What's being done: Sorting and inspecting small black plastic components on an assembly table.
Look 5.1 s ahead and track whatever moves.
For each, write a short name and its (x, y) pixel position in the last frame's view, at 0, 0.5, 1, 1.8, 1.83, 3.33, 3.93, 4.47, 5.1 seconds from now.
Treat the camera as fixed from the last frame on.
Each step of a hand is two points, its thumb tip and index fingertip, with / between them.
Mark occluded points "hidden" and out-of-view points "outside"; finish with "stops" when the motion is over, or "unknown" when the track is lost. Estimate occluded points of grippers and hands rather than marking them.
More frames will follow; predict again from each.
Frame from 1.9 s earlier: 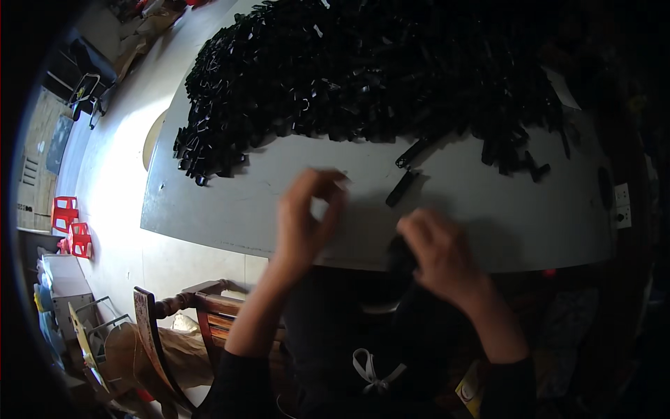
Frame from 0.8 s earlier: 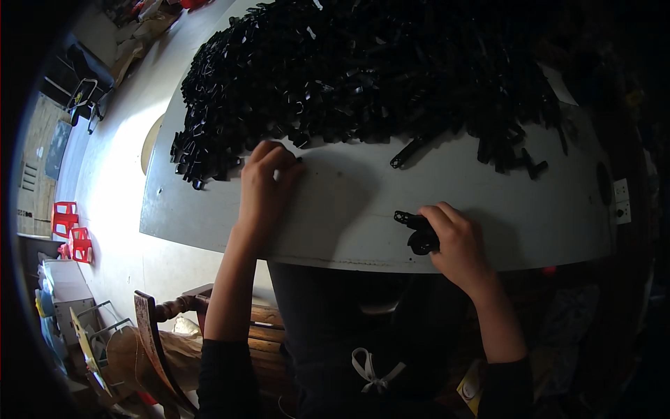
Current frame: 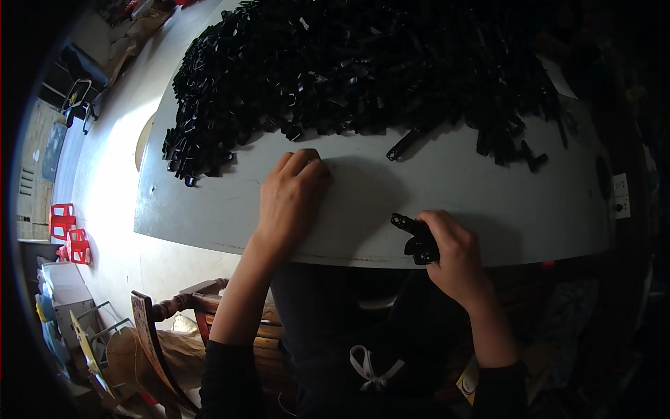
long black plastic clip: (406, 223) (399, 238) (383, 269) hidden hidden hidden hidden hidden hidden
bunch of black plastic clips: (421, 248) (425, 266) (414, 301) (411, 194) (413, 177) hidden hidden hidden hidden
long black plastic clip: hidden hidden hidden hidden hidden hidden hidden (461, 119) (391, 270)
small black plastic cap: (332, 181) (344, 213) (364, 263) hidden hidden hidden hidden hidden hidden
small black plastic cap: hidden hidden hidden hidden hidden hidden hidden (329, 193) (371, 269)
left hand: (325, 180)/(323, 172) (341, 229)/(339, 219) (360, 281)/(350, 271) (337, 186)/(342, 177) (328, 165)/(334, 157) (365, 304)/(400, 314) (292, 140)/(295, 128) (334, 203)/(337, 179) (371, 282)/(380, 249)
right hand: (430, 244)/(420, 220) (420, 257)/(416, 235) (404, 289)/(406, 261) (417, 205)/(405, 195) (423, 180)/(409, 169) (387, 311)/(395, 322) (380, 279)/(383, 252) (455, 132)/(450, 116) (399, 277)/(400, 260)

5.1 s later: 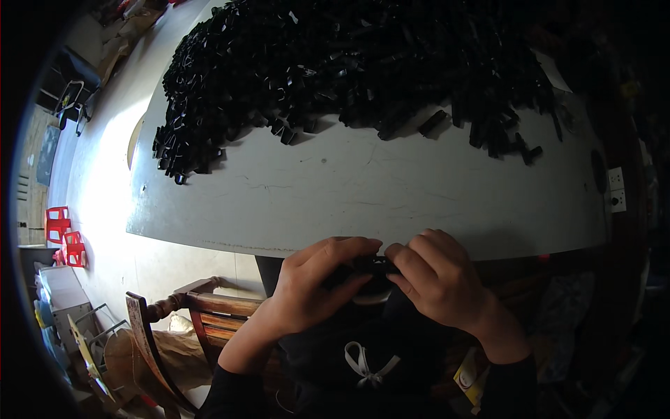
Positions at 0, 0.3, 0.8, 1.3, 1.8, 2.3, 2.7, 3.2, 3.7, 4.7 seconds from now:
long black plastic clip: (383, 266) (378, 280) hidden hidden hidden hidden hidden hidden hidden hidden
long black plastic clip: (432, 123) (432, 123) (432, 123) (424, 165) (380, 258) hidden hidden hidden hidden hidden
long black plastic clip: (393, 126) (393, 126) (393, 126) (393, 126) (393, 126) (393, 126) (393, 126) (404, 152) (382, 246) hidden
bunch of black plastic clips: hidden hidden hidden hidden (397, 286) (387, 267) (381, 255) (406, 179) (407, 279) hidden
small black plastic cap: hidden hidden hidden hidden hidden hidden hidden (327, 153) (364, 246) hidden
left hand: (363, 279)/(371, 245) (368, 292)/(376, 259) (361, 242)/(368, 230) (300, 160)/(297, 156) (354, 269)/(348, 261) (353, 300)/(382, 295) (344, 214)/(348, 198) (318, 162)/(313, 157) (354, 259)/(354, 254) (357, 284)/(397, 281)
right hand: (392, 273)/(392, 256) (390, 293)/(396, 271) (392, 266)/(386, 259) (434, 176)/(435, 160) (396, 262)/(389, 241) (369, 306)/(368, 293) (392, 240)/(384, 229) (429, 158)/(413, 149) (391, 262)/(398, 232) (360, 299)/(359, 296)

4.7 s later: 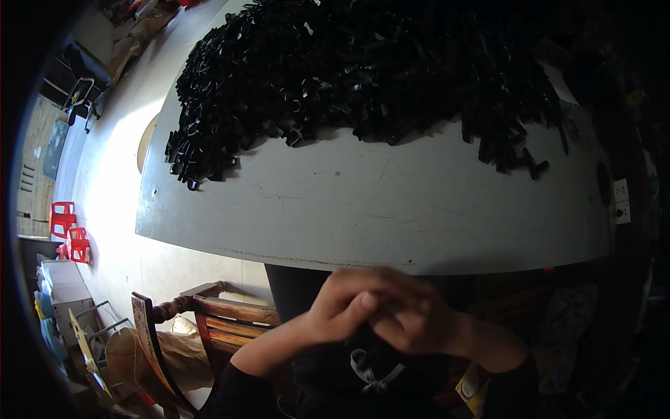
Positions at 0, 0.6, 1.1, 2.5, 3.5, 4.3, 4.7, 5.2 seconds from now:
bunch of black plastic clips: hidden (406, 168) (421, 265) (405, 261) (422, 265) hidden hidden hidden
long black plastic clip: hidden hidden (434, 154) (434, 154) (401, 239) hidden hidden hidden
small black plastic cap: hidden (294, 148) (367, 247) hidden hidden hidden hidden hidden
left hand: (372, 292)/(406, 291) (294, 154)/(294, 149) (359, 260)/(359, 254) (355, 228)/(367, 217) (358, 249)/(361, 238) (375, 302)/(409, 301) (334, 171)/(326, 156) (311, 149)/(309, 144)
right hand: (371, 307)/(369, 304) (427, 145)/(419, 145) (420, 246)/(413, 229) (402, 241)/(405, 233) (418, 249)/(415, 229) (382, 310)/(381, 307) (373, 326)/(374, 293) (511, 164)/(496, 128)

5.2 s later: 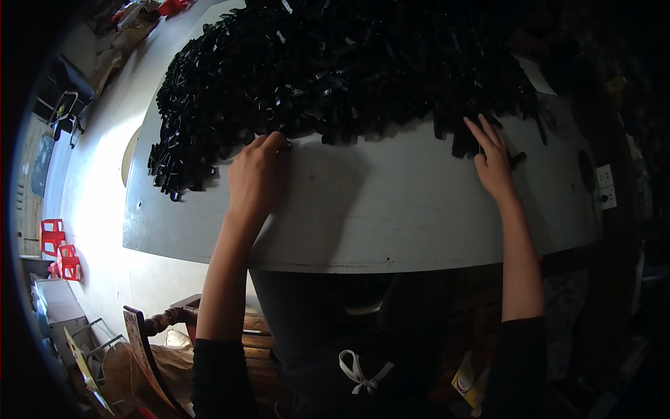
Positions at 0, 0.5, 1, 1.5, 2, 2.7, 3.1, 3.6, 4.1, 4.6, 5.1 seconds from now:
long black plastic clip: hidden hidden (400, 255) (380, 282) (374, 302) (373, 307) (374, 315) (418, 250) (448, 197) hidden hidden
long black plastic clip: hidden hidden hidden hidden hidden hidden hidden hidden hidden (440, 218) (374, 278)
small black plastic cap: (285, 147) (306, 216) (367, 263) (366, 281) hidden hidden hidden hidden hidden hidden hidden
small black plastic cap: hidden hidden hidden hidden hidden hidden hidden hidden hidden (287, 195) (356, 278)
left hand: (278, 157)/(276, 152) (314, 221)/(308, 216) (359, 280)/(358, 271) (362, 295)/(359, 290) (374, 314)/(373, 273) (374, 318)/(367, 289) (372, 331)/(362, 302) (344, 333)/(392, 336) (264, 169)/(267, 151) (288, 203)/(284, 193) (350, 292)/(351, 285)
right hand: (480, 155)/(461, 120) (480, 152)/(482, 132) (406, 263)/(405, 239) (392, 295)/(391, 272) (391, 311)/(388, 287) (386, 320)/(386, 297) (389, 321)/(388, 300) (365, 334)/(361, 328) (445, 203)/(438, 185) (431, 227)/(442, 217) (391, 290)/(393, 267)

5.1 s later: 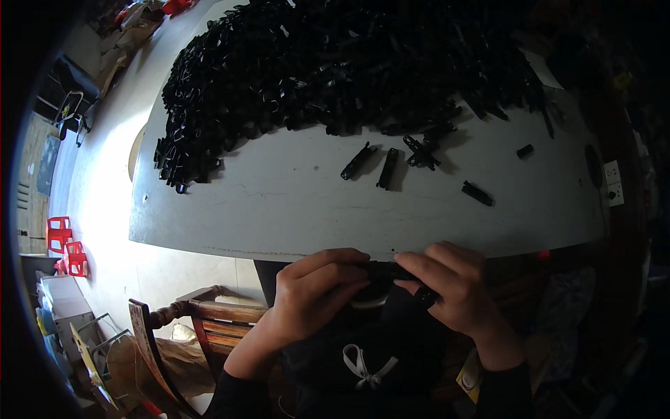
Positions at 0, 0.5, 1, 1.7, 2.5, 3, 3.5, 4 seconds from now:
long black plastic clip: (387, 169) (387, 169) (387, 169) (387, 169) (387, 169) (387, 169) (393, 202) (378, 245)
long black plastic clip: (477, 194) (477, 194) (477, 194) (405, 246) hidden hidden hidden hidden
bunch of black plastic clips: hidden hidden (486, 228) (428, 274) (407, 247) (393, 231) (404, 229) (413, 280)
small black plastic cap: hidden hidden hidden hidden hidden hidden (305, 157) (361, 245)
left hand: (360, 284)/(361, 276) (368, 308)/(391, 311) (303, 202)/(309, 186) (331, 240)/(332, 231) (352, 306)/(390, 309) (310, 176)/(314, 168) (301, 166)/(305, 158) (348, 255)/(352, 248)
right hand: (402, 283)/(405, 259) (375, 324)/(371, 306) (463, 222)/(472, 213) (418, 255)/(418, 233) (366, 316)/(355, 304) (389, 233)/(385, 214) (412, 222)/(405, 201) (406, 263)/(395, 238)

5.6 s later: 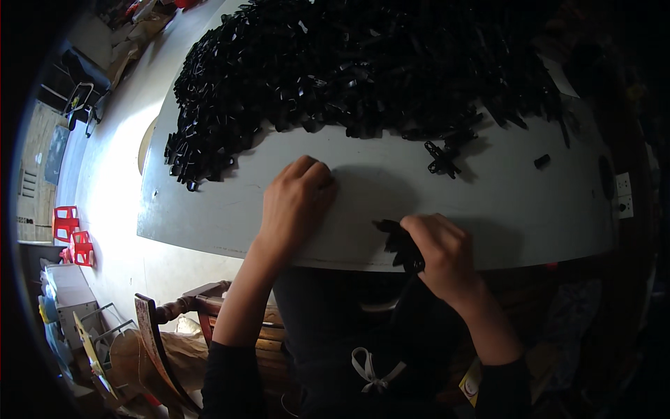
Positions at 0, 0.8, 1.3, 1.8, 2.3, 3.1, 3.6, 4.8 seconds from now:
long black plastic clip: (392, 227) (393, 269) hidden hidden hidden hidden hidden hidden
bunch of black plastic clips: (405, 252) (419, 302) (373, 367) hidden hidden hidden hidden hidden
long black plastic clip: (442, 159) (442, 159) (442, 159) (442, 159) (426, 218) (393, 298) hidden hidden
long black plastic clip: hidden hidden hidden hidden (441, 159) (441, 159) (441, 159) (410, 271)
left hand: (330, 188)/(323, 183) (365, 279)/(366, 275) (377, 335)/(405, 329) (265, 144)/(272, 134) (338, 236)/(343, 228) (372, 308)/(375, 298) (369, 216)/(372, 207) (378, 276)/(380, 272)
right hand: (416, 230)/(408, 222) (412, 283)/(410, 261) (376, 336)/(364, 320) (420, 243)/(430, 220) (431, 227)/(436, 205) (396, 307)/(394, 287) (407, 258)/(400, 245) (403, 277)/(409, 258)

